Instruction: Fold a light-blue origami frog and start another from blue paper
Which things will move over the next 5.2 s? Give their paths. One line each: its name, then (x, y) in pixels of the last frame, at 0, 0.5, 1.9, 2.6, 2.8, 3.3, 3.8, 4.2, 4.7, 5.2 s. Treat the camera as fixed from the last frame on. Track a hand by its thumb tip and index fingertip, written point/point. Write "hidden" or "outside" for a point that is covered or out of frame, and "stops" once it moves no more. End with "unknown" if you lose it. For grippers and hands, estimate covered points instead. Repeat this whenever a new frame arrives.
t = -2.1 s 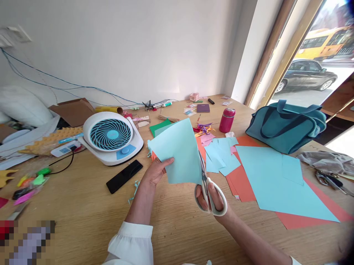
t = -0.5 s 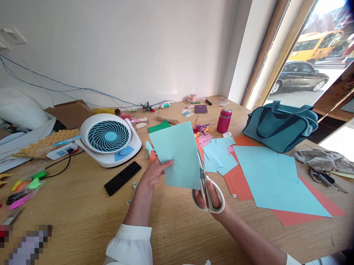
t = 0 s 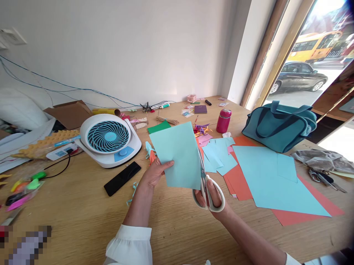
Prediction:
white-handled scissors: (205, 183) (204, 181) (220, 172) (217, 182) stops
light-blue paper square: hidden hidden hidden hidden (172, 162) (182, 179) (183, 180) (180, 181) (182, 194) (182, 212)
light-blue paper sheet: (179, 155) (180, 156) (174, 167) (186, 177) (193, 175) (229, 162) (242, 166) stops
left hand: (175, 161)/(174, 152) (175, 162)/(174, 154) (170, 173)/(167, 165) (181, 179)/(179, 174) (178, 173)/(179, 178) (175, 173)/(174, 180) (177, 174)/(175, 179) (176, 177)/(175, 177) (168, 216)/(177, 194) (185, 239)/(189, 236)
right hand: (207, 180)/(197, 193) (207, 180)/(200, 199) (219, 174)/(226, 178) (202, 176)/(208, 181) (206, 174)/(217, 181) (244, 163)/(245, 165) (255, 164)/(260, 156) (192, 205)/(184, 183) (204, 210)/(190, 203) (215, 227)/(204, 222)

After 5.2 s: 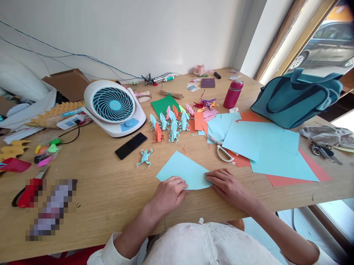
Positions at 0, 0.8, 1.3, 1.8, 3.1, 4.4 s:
light-blue paper square: (184, 172) (191, 167) (194, 169) (184, 167) (180, 170) (186, 159)
left hand: (186, 190)/(189, 189) (194, 175)/(190, 167) (199, 173)/(200, 169) (201, 181)/(201, 174) (197, 158)/(192, 158) (193, 147)/(192, 149)
right hand: (213, 183)/(204, 180) (211, 178)/(212, 181) (212, 174)/(212, 177) (211, 174)/(209, 176) (204, 150)/(203, 155) (210, 146)/(211, 145)

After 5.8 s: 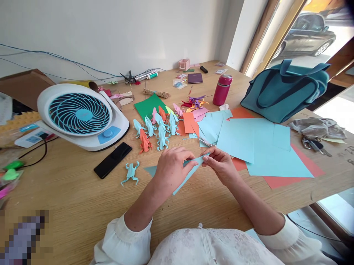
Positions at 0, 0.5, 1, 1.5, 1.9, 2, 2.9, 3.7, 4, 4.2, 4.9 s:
light-blue paper square: (189, 171) (191, 169) (193, 169) (193, 169) (192, 170) (192, 171) (191, 169) (184, 173) stops
left hand: (196, 163)/(194, 163) (194, 163)/(193, 166) (195, 164)/(194, 167) (195, 164)/(193, 167) (195, 164)/(193, 167) (195, 164)/(193, 167) (193, 163)/(191, 167) (182, 166)/(180, 165) (179, 165)/(176, 166) stops

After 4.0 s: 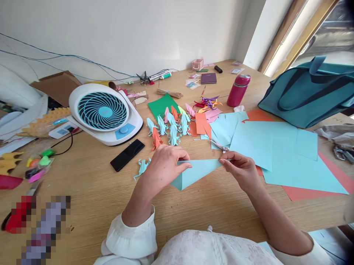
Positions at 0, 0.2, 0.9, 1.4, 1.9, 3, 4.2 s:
left hand: (191, 165)/(188, 166) (190, 164)/(188, 166) (189, 164)/(187, 165) (188, 162)/(187, 164) (187, 164)/(183, 166) (194, 166)/(193, 165) (193, 175)/(194, 171)
right hand: (221, 160)/(221, 162) (220, 160)/(221, 162) (220, 160)/(221, 163) (219, 161)/(220, 164) (217, 165)/(218, 169) (223, 178)/(223, 182) (222, 179)/(211, 177)

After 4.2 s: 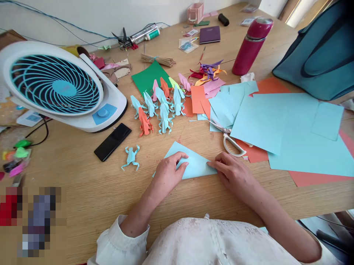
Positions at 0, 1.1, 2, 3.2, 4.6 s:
light-blue paper square: (189, 163) (177, 161) (179, 165) (181, 164) (179, 163)
left hand: (187, 164)/(189, 159) (206, 177)/(206, 165) (207, 168)/(203, 166) (211, 162)/(207, 161) (208, 168)/(206, 164)
right hand: (220, 166)/(208, 165) (216, 166)/(202, 161) (244, 174)/(226, 168) (231, 184)/(221, 174) (232, 186)/(218, 178)

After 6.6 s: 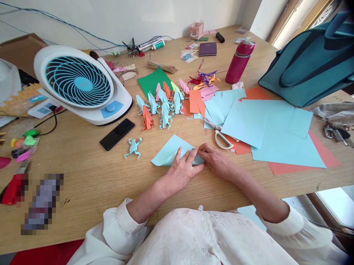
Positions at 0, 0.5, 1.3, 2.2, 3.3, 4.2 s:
left hand: (194, 168)/(205, 163) (194, 171)/(199, 165) (196, 180)/(201, 165) (191, 179)/(194, 167) (176, 180)/(179, 169) (177, 181)/(180, 169)
right hand: (205, 159)/(194, 157) (204, 158)/(194, 156) (201, 158)/(191, 154) (201, 159)/(191, 151) (201, 158)/(190, 151) (192, 154)/(187, 145)

